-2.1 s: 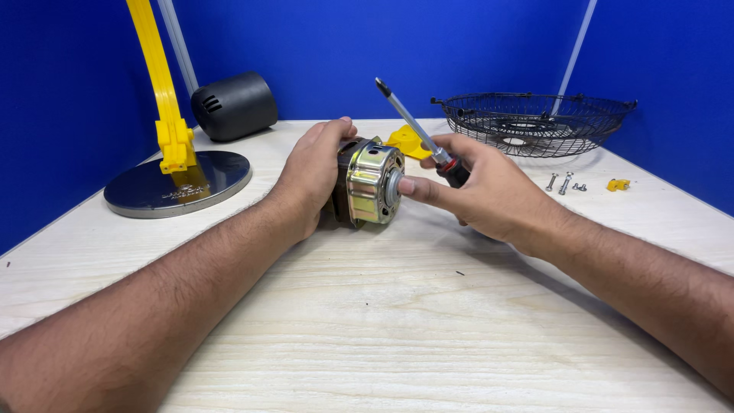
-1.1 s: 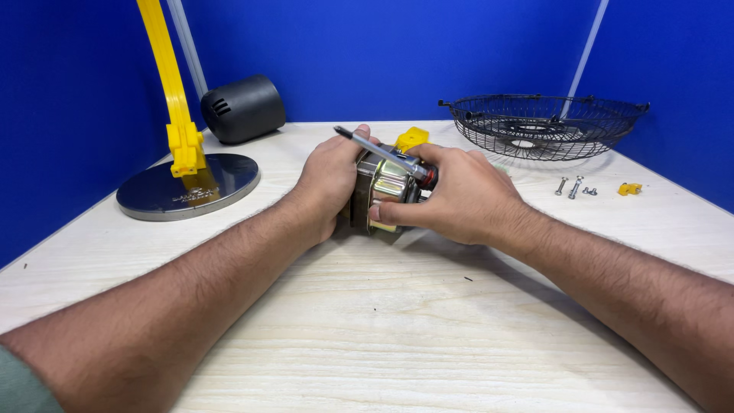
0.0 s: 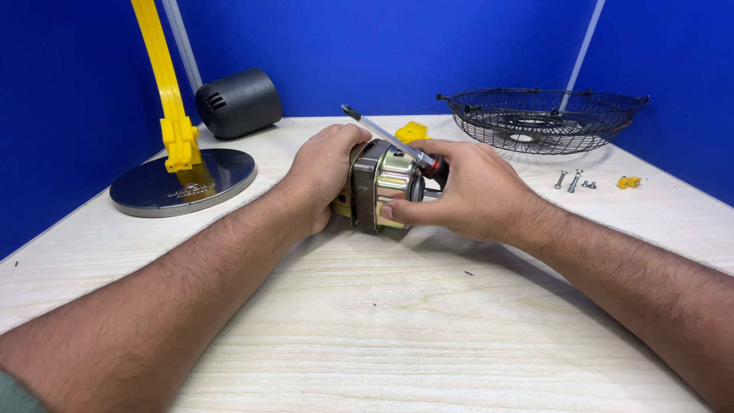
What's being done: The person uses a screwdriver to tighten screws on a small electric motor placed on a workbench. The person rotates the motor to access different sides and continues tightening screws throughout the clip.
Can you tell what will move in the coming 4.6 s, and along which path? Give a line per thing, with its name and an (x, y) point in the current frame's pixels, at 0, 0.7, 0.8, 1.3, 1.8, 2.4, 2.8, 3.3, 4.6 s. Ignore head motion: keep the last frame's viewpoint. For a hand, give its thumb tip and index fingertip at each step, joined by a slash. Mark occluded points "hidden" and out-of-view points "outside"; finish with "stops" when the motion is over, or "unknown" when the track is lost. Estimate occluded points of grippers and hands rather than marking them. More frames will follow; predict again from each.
metal electric motor: (373, 187) (391, 178) (395, 178) (391, 180) stops
red and black screwdriver: (423, 159) (439, 191) (441, 201) (436, 203) (433, 204) (432, 204) (430, 204) (432, 201) (430, 192)
left hand: (363, 133)/(372, 142) (397, 159)/(388, 133) (392, 150)/(389, 134) (380, 140)/(375, 137) (384, 127)/(375, 129) (375, 121)/(358, 133) (387, 153)/(372, 141) (388, 152)/(376, 136) (388, 156)/(370, 140)
right hand: (390, 214)/(415, 162) (408, 240)/(413, 133) (409, 244)/(414, 134) (409, 238)/(410, 131) (408, 237)/(411, 133) (409, 241)/(400, 134) (406, 231)/(414, 132) (405, 231)/(413, 138) (400, 231)/(405, 136)

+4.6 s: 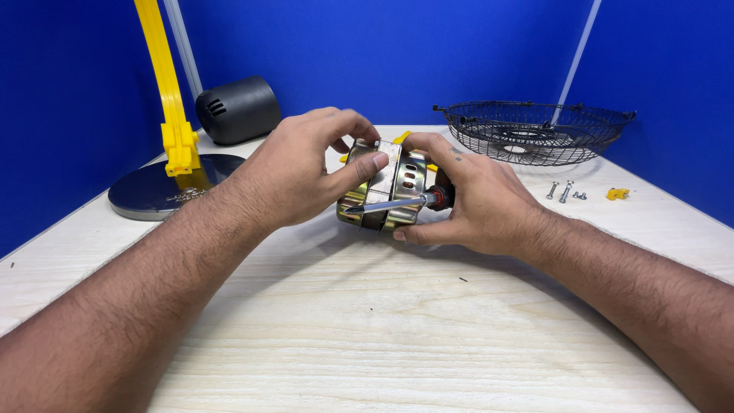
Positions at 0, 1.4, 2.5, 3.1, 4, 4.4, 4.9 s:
metal electric motor: (382, 186) (358, 181) (356, 182) (356, 181) (356, 181) (357, 181) (353, 186)
red and black screwdriver: (427, 200) (462, 170) (459, 177) stops
left hand: (385, 163)/(367, 147) (379, 170)/(356, 141) (383, 171)/(351, 143) (382, 172)/(351, 143) (384, 172)/(352, 143) (385, 174)/(354, 145) (377, 175)/(342, 149)
right hand: (396, 238)/(402, 144) (463, 189)/(474, 172) (463, 197)/(479, 182) (462, 197)/(479, 164) (469, 193)/(487, 177) (464, 201)/(482, 183) (470, 199)/(482, 176)

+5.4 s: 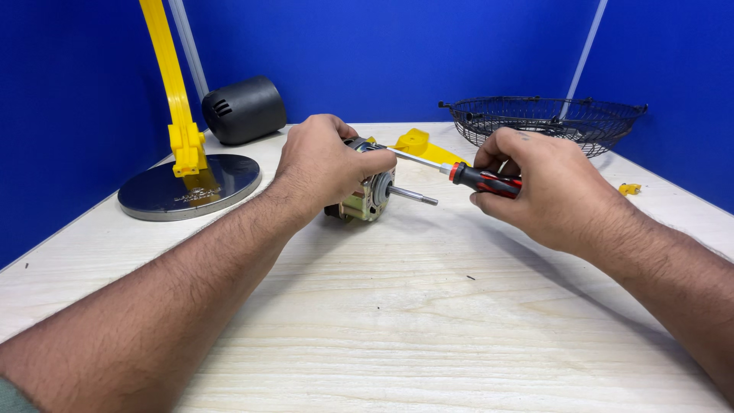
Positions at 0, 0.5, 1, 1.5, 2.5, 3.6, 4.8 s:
left hand: (385, 167)/(347, 145) (388, 171)/(350, 144) (385, 170)/(349, 145) (388, 171)/(350, 143) (388, 173)/(349, 144) (387, 173)/(352, 118) (392, 173)/(361, 126)
right hand: (472, 196)/(481, 163) (472, 193)/(495, 174) (464, 192)/(485, 182) (461, 201)/(480, 193) (475, 195)/(495, 198) (469, 193)/(486, 195) (450, 196)/(471, 186)

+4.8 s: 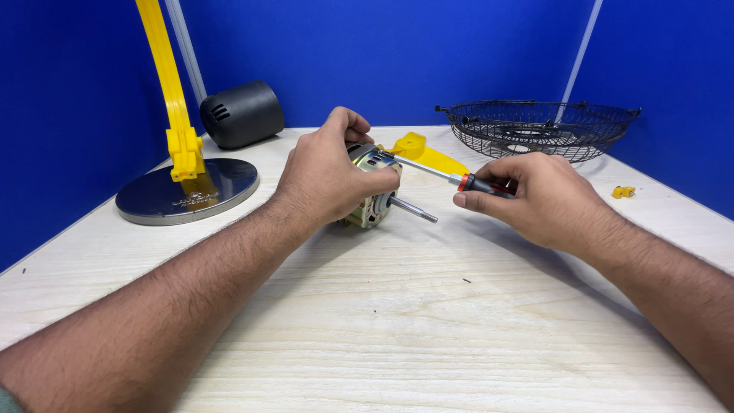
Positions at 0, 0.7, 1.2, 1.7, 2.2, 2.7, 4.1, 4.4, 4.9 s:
left hand: (391, 178)/(361, 133) (392, 185)/(363, 125) (389, 188)/(365, 123) (392, 185)/(361, 125) (394, 178)/(359, 129) (394, 176)/(361, 127) (395, 185)/(366, 120) stops
right hand: (448, 201)/(470, 192) (457, 207)/(486, 199) (451, 199)/(470, 229) (448, 208)/(476, 214) (454, 208)/(482, 207) (460, 209)/(490, 209) (462, 201)/(487, 192) (470, 203)/(494, 196) (461, 205)/(482, 208)

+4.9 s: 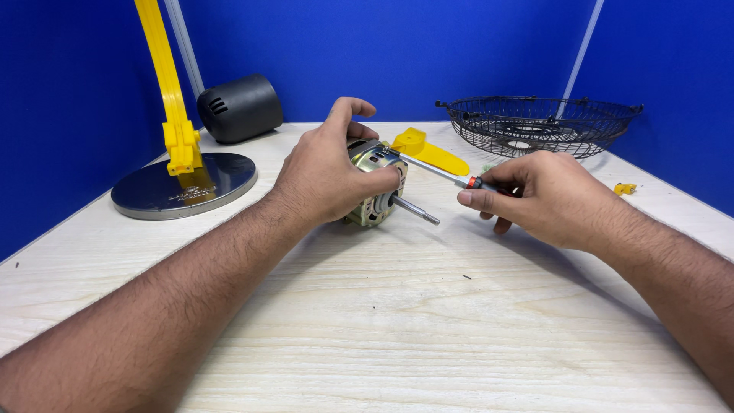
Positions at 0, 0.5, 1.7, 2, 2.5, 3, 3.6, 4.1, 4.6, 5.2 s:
red and black screwdriver: (471, 184) (467, 184) (469, 180) (468, 177) (465, 175) (463, 174) (461, 173) (465, 170) (470, 176) (468, 180)
right hand: (462, 200)/(482, 203) (467, 195)/(478, 191) (476, 198)/(491, 188) (478, 197)/(493, 177) (481, 188)/(498, 178) (469, 195)/(487, 172) (483, 186)/(496, 186) (476, 178)/(506, 175) (469, 198)/(495, 178) (472, 201)/(485, 180)

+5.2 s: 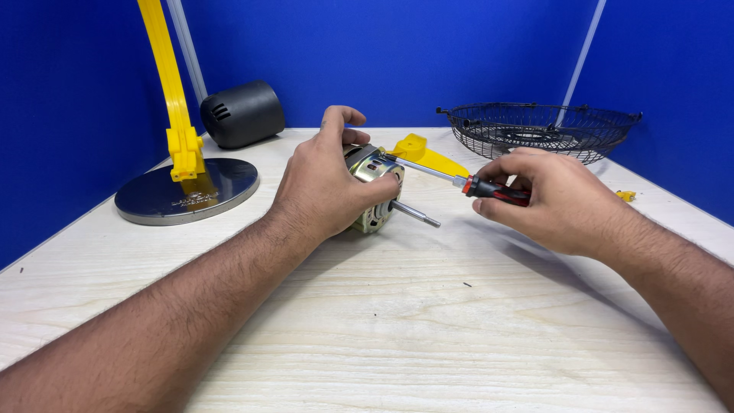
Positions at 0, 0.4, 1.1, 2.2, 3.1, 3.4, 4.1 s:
right hand: (471, 207)/(485, 187) (476, 218)/(480, 188) (467, 212)/(480, 199) (465, 218)/(464, 194) (474, 213)/(475, 201) (472, 204)/(478, 205) (475, 209)/(474, 195)

